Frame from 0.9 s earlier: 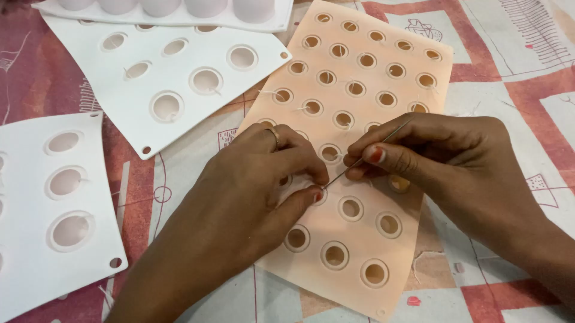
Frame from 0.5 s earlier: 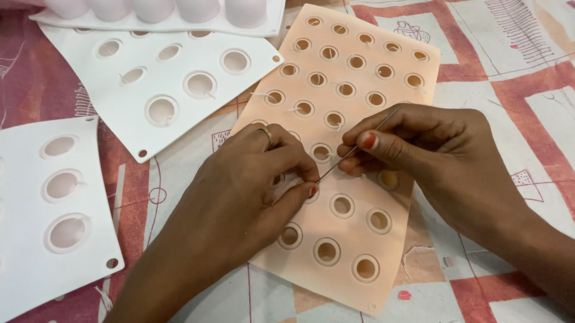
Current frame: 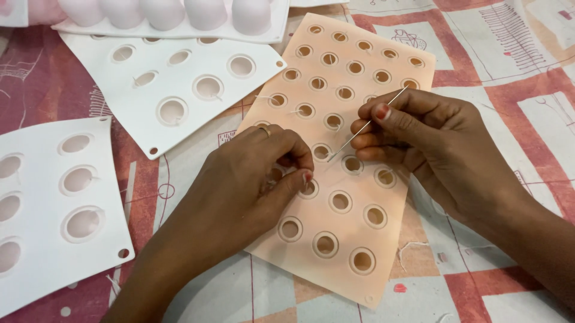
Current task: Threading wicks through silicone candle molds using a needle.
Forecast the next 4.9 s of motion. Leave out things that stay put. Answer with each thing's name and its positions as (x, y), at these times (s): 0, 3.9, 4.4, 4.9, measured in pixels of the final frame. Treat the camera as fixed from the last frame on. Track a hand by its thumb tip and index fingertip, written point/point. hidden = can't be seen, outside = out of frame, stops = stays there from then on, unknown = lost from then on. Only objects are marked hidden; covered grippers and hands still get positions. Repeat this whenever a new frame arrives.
long metal needle: (368, 123) (325, 164) (338, 174) (332, 178)

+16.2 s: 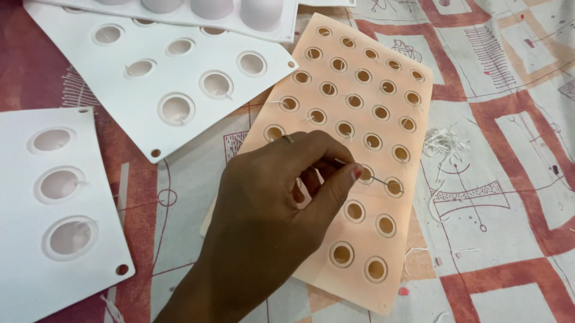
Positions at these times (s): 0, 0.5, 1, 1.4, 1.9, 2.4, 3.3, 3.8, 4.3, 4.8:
long metal needle: (367, 176) (379, 198) (384, 202) (372, 194) (374, 193) (375, 179) (347, 166) (307, 138) (345, 179) (374, 210)
peach silicone mold: (340, 153) (340, 153) (340, 153) (340, 153) (340, 153) (340, 153) (340, 153) (340, 153) (318, 138) (318, 140)
left hand: (357, 172)/(345, 172) (356, 185)/(354, 182) (370, 192)/(355, 195) (361, 185)/(346, 189) (368, 193)/(362, 190) (367, 177)/(362, 171) (342, 149)/(355, 165) (306, 129)/(324, 148) (372, 217)/(381, 212) (353, 228)/(369, 209)

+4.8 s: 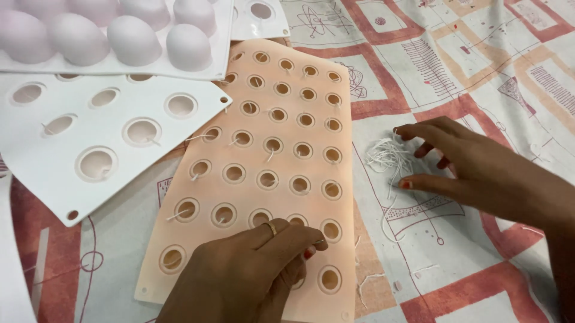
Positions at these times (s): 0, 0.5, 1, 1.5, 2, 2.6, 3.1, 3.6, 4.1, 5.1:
long metal needle: (318, 242) (312, 239) (308, 241) (338, 263) (343, 275) (311, 270) (298, 259) (305, 243) (307, 245) (309, 228)
bundle of white wicks: (388, 156) (386, 227) (386, 238) (379, 260) (381, 256) (423, 170) (436, 172) stops
single white wick: hidden hidden hidden hidden (356, 268) (337, 275) (321, 269) (313, 245) (344, 225) (321, 219)
left hand: (299, 265)/(311, 243) (290, 261)/(307, 234) (308, 254)/(306, 242) (357, 293)/(336, 269) (342, 289)/(343, 279) (332, 288)/(331, 278) (315, 277)/(315, 263) (310, 255)/(306, 247) (298, 257)/(317, 240) (305, 245)/(304, 224)
right hand: (406, 179)/(403, 137) (424, 224)/(391, 228) (400, 244)/(380, 237) (389, 268)/(370, 257) (391, 264)/(372, 255) (436, 170)/(410, 150) (330, 309)/(312, 239) (334, 247)/(325, 229) (365, 221)/(352, 230) (341, 220)/(326, 228)

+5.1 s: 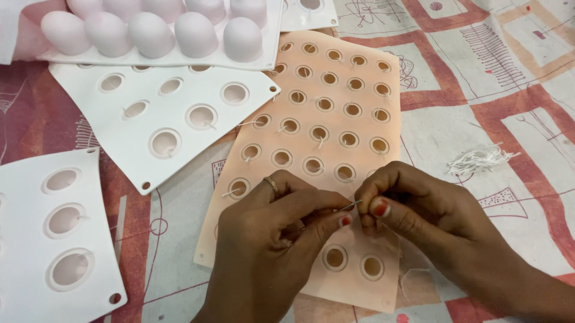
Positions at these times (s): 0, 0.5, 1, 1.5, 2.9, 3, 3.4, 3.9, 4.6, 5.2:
long metal needle: (349, 206) (347, 208) (353, 210) (355, 213) (335, 225) (327, 230) (339, 215) (330, 211) (378, 103) (414, 130)
peach silicone mold: (312, 163) (312, 163) (312, 163) (312, 163) (312, 163) (312, 163) (312, 163) (312, 163) (327, 155) (307, 170)
single white wick: (360, 202) (379, 227) (362, 208) (363, 210) (349, 218) (349, 223) (359, 217) (367, 209) (411, 133) (457, 141)
left hand: (344, 221)/(344, 202) (344, 223)/(340, 206) (342, 226)/(341, 212) (343, 227)/(343, 215) (336, 231)/(338, 219) (335, 229)/(335, 221) (339, 226)/(334, 225) (347, 222)/(335, 206) (268, 179)/(259, 144) (227, 146)/(226, 137)
right hand: (380, 203)/(365, 211) (374, 207)/(363, 187) (377, 211)/(380, 183) (378, 212)/(382, 179) (363, 222)/(362, 203) (362, 220)/(361, 203) (369, 209)/(355, 197) (364, 197)/(357, 186) (418, 119)/(414, 121) (458, 118)/(466, 122)

